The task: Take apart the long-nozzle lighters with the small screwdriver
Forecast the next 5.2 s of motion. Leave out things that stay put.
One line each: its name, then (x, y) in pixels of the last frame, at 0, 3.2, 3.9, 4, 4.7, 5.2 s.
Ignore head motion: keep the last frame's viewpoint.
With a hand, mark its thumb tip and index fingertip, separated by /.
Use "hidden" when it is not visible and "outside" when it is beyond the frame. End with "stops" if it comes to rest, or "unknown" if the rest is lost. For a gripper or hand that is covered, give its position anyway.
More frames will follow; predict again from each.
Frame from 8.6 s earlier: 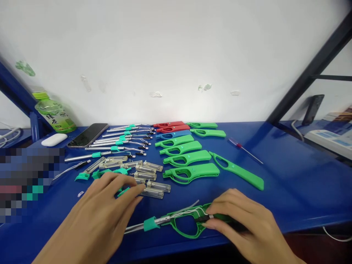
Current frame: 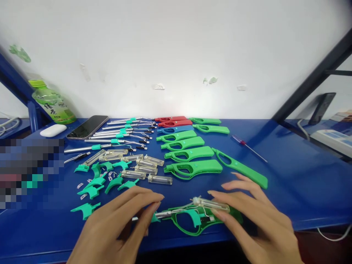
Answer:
green long-nozzle lighter body: (184, 214) (200, 213) (203, 215) stops
clear plastic fuel tank: (212, 205) (234, 198) (221, 201) stops
left hand: (156, 202)/(165, 200) (192, 200)/(197, 199) (192, 196)/(195, 206) (192, 198)/(199, 205) (195, 205)/(203, 213) (195, 206)/(204, 213)
right hand: (221, 207)/(214, 200) (247, 195)/(237, 194) (234, 199)/(227, 197) (235, 200)/(227, 198) stops

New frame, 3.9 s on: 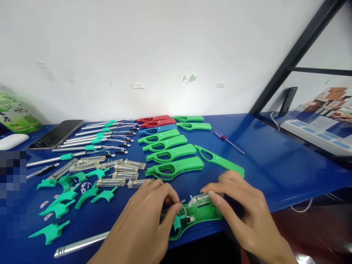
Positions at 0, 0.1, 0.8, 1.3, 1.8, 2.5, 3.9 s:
left hand: (173, 198)/(176, 208) (173, 200)/(180, 206) (174, 208)/(182, 215) (174, 209)/(184, 215) (173, 209)/(184, 211) (171, 208)/(183, 211) (173, 211)/(183, 209)
right hand: (213, 195)/(205, 195) (213, 197)/(205, 196) (213, 197)/(202, 195) (214, 199)/(202, 196) (212, 200)/(199, 198) (217, 201)/(201, 204) (214, 201)/(202, 197)

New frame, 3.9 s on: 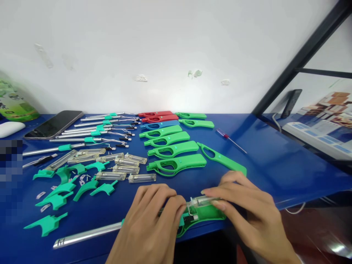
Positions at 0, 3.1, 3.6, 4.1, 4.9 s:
green long-nozzle lighter body: (187, 216) hidden hidden (170, 217) (168, 215)
green lighter casing half: (223, 158) (255, 152) (250, 163) (187, 213) (181, 215)
right hand: (217, 199)/(206, 194) (257, 162)/(246, 148) (244, 173)/(231, 159) (224, 216)/(199, 196) (205, 218)/(184, 197)

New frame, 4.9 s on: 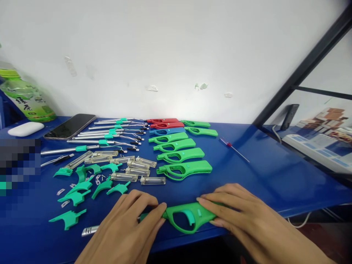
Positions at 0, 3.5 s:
left hand: (149, 220)/(166, 209) (145, 233)/(165, 211)
right hand: (214, 220)/(194, 200) (211, 201)/(203, 204)

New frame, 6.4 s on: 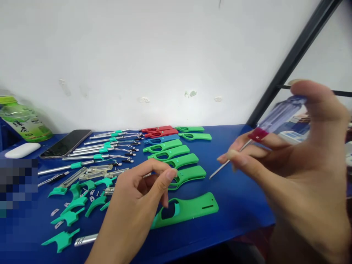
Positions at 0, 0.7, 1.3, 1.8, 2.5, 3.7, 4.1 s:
small screwdriver with clear and red handle: (261, 141) (228, 146) (226, 149) (226, 149) (225, 149) (221, 150) (222, 149)
left hand: (178, 166)/(174, 187) (180, 169)/(179, 167) (189, 177)/(182, 178) (187, 174)/(183, 173) (188, 177)/(186, 177) (190, 177)/(189, 177) (190, 180)/(190, 177)

